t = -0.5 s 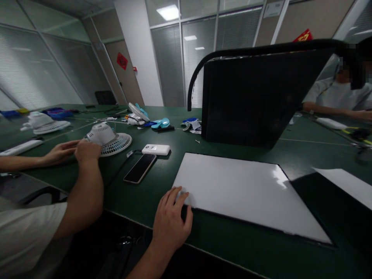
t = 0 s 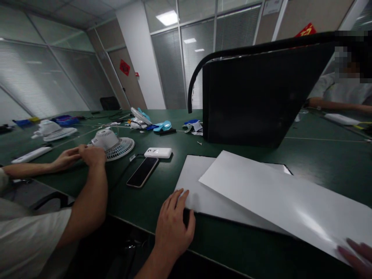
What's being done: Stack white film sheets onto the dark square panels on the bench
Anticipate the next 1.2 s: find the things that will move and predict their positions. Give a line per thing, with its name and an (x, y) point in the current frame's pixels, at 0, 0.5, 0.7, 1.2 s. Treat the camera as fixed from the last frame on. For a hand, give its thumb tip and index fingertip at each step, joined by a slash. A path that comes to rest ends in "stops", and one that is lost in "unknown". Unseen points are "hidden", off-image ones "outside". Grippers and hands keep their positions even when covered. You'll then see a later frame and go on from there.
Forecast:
opaque white sheet: hidden (246, 199) (244, 193) (243, 189)

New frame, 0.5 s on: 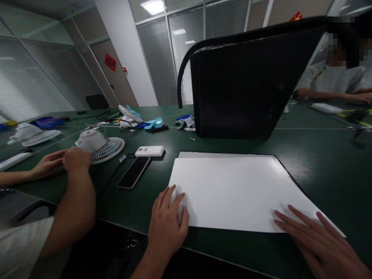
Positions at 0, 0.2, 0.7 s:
opaque white sheet: (238, 191) (236, 187) (235, 183)
right hand: (298, 246)/(278, 222) (293, 243)/(275, 219) (281, 241)/(270, 214)

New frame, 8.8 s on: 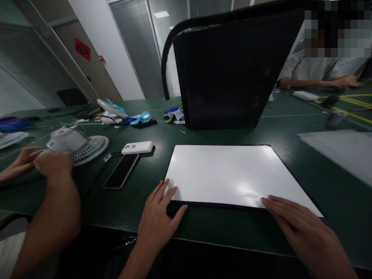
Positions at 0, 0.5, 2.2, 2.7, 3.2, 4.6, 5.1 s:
translucent film sheet: hidden hidden (352, 160) (276, 171) (234, 177) (227, 174) (227, 174)
translucent film sheet: hidden hidden hidden hidden (362, 154) (362, 154) (297, 167)
left hand: (180, 203)/(177, 189) (180, 203)/(177, 191) (181, 203)/(176, 186) (180, 203)/(174, 183) (179, 202)/(164, 177) (181, 203)/(180, 193) (181, 204)/(180, 194)

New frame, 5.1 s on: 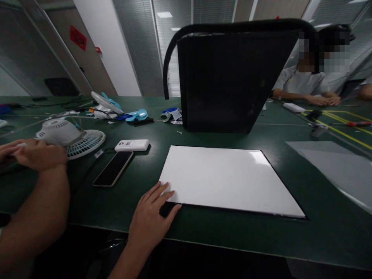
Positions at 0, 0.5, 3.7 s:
translucent film sheet: (286, 172) (265, 175) hidden
translucent film sheet: hidden (335, 163) (223, 178)
left hand: (175, 204)/(174, 194) (172, 201)/(153, 176) (175, 203)/(175, 198)

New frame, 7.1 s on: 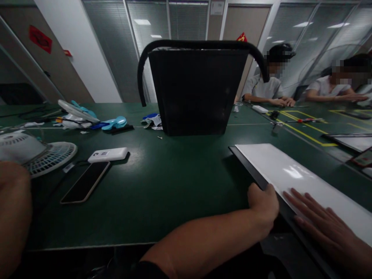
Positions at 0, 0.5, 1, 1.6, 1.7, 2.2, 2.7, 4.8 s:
dark rectangular panel: hidden (222, 200) (202, 185) (185, 172) (185, 170) (195, 161) (195, 161) hidden
translucent film sheet: hidden hidden hidden hidden hidden (278, 157) (278, 157) (207, 161)
translucent film sheet: (302, 182) (298, 168) (292, 166) (292, 166) (278, 163) (202, 161) (195, 163) (153, 166)
right hand: (299, 225)/(289, 199) (290, 186)/(279, 175) (294, 187)/(285, 173) (297, 182)/(295, 172) (282, 184)/(277, 169) (213, 189)/(205, 175) (216, 155)/(214, 153) (234, 156)/(240, 155)

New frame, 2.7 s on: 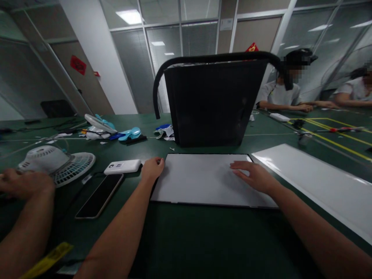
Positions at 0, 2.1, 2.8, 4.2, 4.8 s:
translucent film sheet: hidden (336, 188) (336, 188) hidden (225, 180)
translucent film sheet: (320, 180) (223, 176) (213, 178) (198, 178) hidden
translucent film sheet: (210, 178) (165, 178) hidden hidden hidden
right hand: (234, 170)/(232, 168) (254, 171)/(262, 170) (246, 168)/(255, 165) unknown

